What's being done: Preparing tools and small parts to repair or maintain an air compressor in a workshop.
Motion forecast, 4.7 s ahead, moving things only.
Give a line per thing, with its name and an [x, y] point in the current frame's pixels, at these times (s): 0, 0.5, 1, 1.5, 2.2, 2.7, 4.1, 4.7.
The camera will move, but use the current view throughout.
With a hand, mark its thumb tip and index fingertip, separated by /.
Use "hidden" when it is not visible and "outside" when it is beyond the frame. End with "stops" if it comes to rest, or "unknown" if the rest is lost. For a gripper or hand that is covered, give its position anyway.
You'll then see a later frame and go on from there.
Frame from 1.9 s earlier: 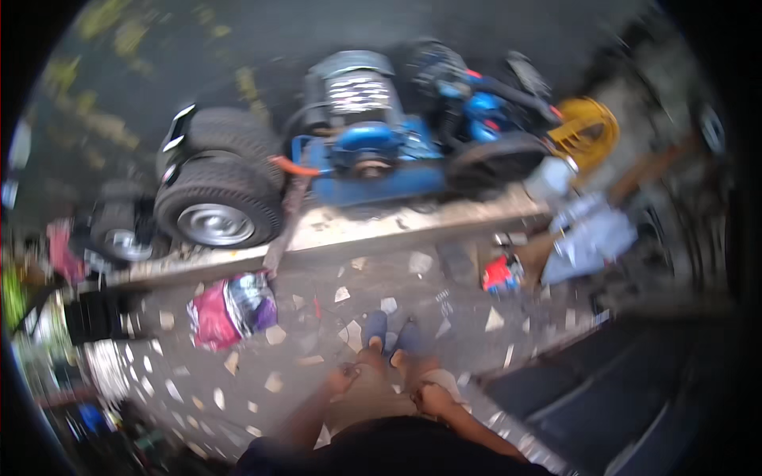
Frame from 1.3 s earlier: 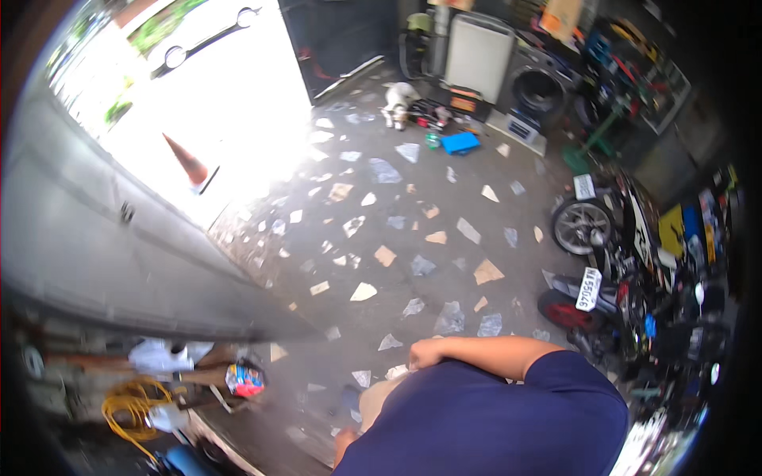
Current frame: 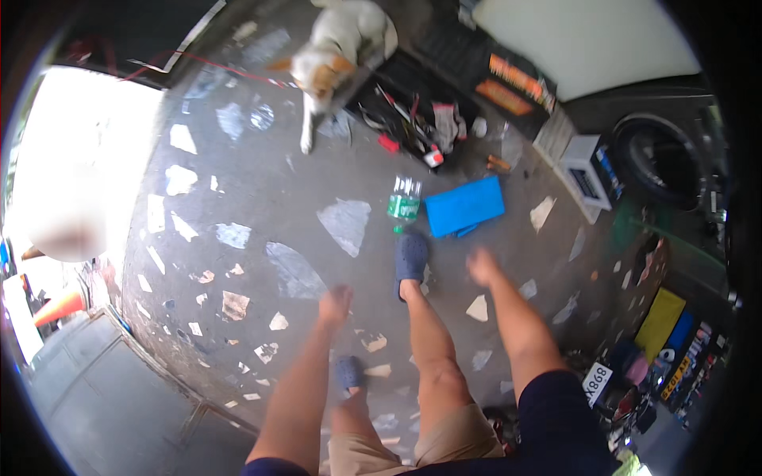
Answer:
black plastic toolbox: [405, 109] [417, 117] [415, 120] [420, 118] [399, 121] [355, 151] stops
blue metal socket set case: [464, 206] [464, 206] [464, 206] [468, 214] [483, 238] [487, 253] [481, 251] [475, 255]
orange-handled pliers: [498, 164] [498, 164] [498, 164] [498, 164] [498, 164] [498, 164] [342, 151] hidden
left hand: [350, 287]/[346, 287] [394, 130]/[386, 142] [386, 135]/[390, 137] [386, 141]/[385, 143] [348, 143]/[344, 148] [363, 208]/[352, 214] [353, 194]/[361, 166] [538, 87]/[557, 87]
right hand: [469, 259]/[474, 254] [428, 149]/[426, 145] [476, 197]/[485, 178] [476, 217]/[475, 225] [490, 244]/[493, 245] [487, 259]/[494, 255] [481, 251]/[493, 250] [472, 256]/[488, 262]

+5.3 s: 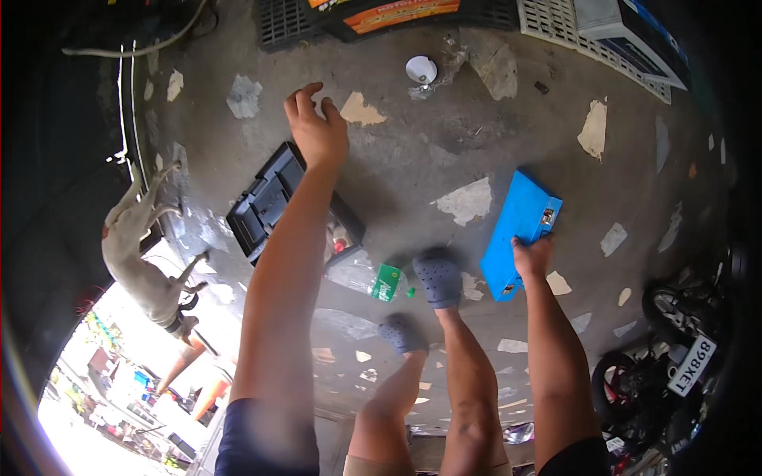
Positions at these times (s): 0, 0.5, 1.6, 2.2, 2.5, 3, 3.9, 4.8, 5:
black plastic toolbox: [281, 208] [281, 208] [298, 213] [316, 264] [300, 272] [250, 236] [250, 236] [342, 332] [367, 357]
blue metal socket set case: [520, 233] [515, 235] [533, 229] [526, 227] [511, 229] [504, 229] [524, 226] [525, 378] [526, 383]
left hand: [330, 97]/[326, 82] outside [229, 243]/[252, 232] [314, 312]/[310, 306] [295, 309]/[287, 309] [315, 68]/[311, 48] [317, 295]/[305, 294] [365, 349]/[364, 347] [395, 368]/[398, 366]
right hand: [516, 236]/[543, 231] [512, 238]/[538, 234] [535, 226]/[547, 217] [524, 229]/[537, 214] [507, 228]/[533, 222] [499, 236]/[529, 232] [523, 221]/[546, 215] [526, 386]/[535, 369] [530, 400]/[537, 384]

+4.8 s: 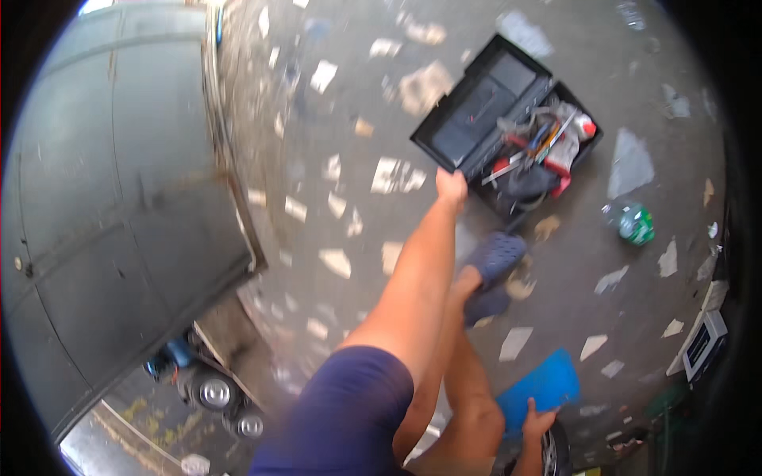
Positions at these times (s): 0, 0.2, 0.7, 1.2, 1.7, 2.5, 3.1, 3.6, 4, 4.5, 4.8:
black plastic toolbox: [507, 131] [448, 173] [345, 265] [305, 301] [281, 305] [268, 303] stops
blue metal socket set case: [538, 389] [530, 395] [508, 388] [433, 370] [312, 305] [292, 268] [290, 268] [287, 274] [285, 277] stops
dark work glove with red cuff: [531, 183] [531, 183] [531, 183] [531, 183] [531, 183] [283, 321] [285, 320] [290, 321] [296, 321] [289, 321] [276, 324]
left hand: [456, 166]/[448, 163] [420, 221]/[415, 221] [338, 300]/[341, 301] [298, 321]/[299, 321] [278, 329]/[280, 331] [278, 320]/[276, 318] [282, 325]/[282, 324] [282, 324]/[284, 325] [287, 327]/[288, 331] [283, 320]/[286, 322] [272, 323]/[271, 328]
right hand: [533, 398]/[559, 391] [519, 413]/[545, 405] [496, 408]/[518, 393] [413, 386]/[415, 372] [298, 319]/[294, 303] [280, 280]/[274, 268] [279, 280]/[272, 268] [277, 284]/[271, 272] [274, 285]/[269, 274] [275, 285]/[270, 274] [277, 295]/[274, 283]

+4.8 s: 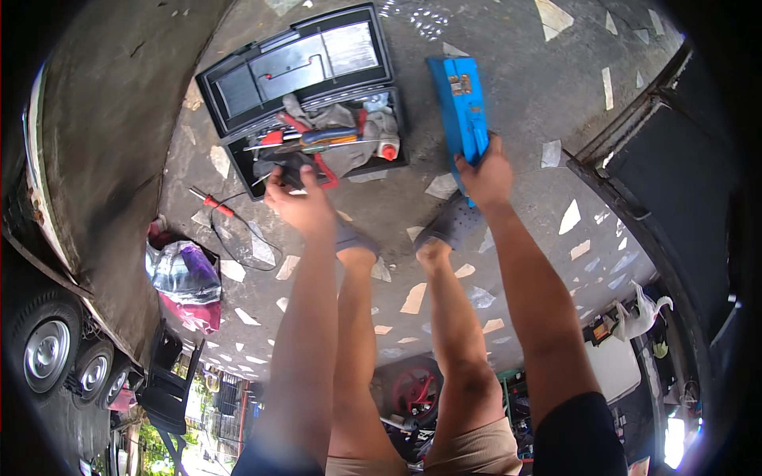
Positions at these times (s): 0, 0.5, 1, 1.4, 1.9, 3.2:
blue metal socket set case: [462, 123] [459, 127] [467, 129] [484, 123] [496, 102] [496, 102]
metal ratchet wrench: hidden hidden hidden [480, 147] [480, 147] [359, 337]
left hand: [303, 168]/[276, 175] [445, 179]/[448, 184] [415, 181]/[424, 188] [426, 138]/[427, 149] [430, 122]/[427, 126] [358, 352]/[352, 335]
right hand: [464, 153]/[488, 135] [474, 156]/[473, 151] [521, 107]/[530, 94] [531, 172]/[536, 161] [491, 117]/[493, 103] [365, 366]/[370, 348]

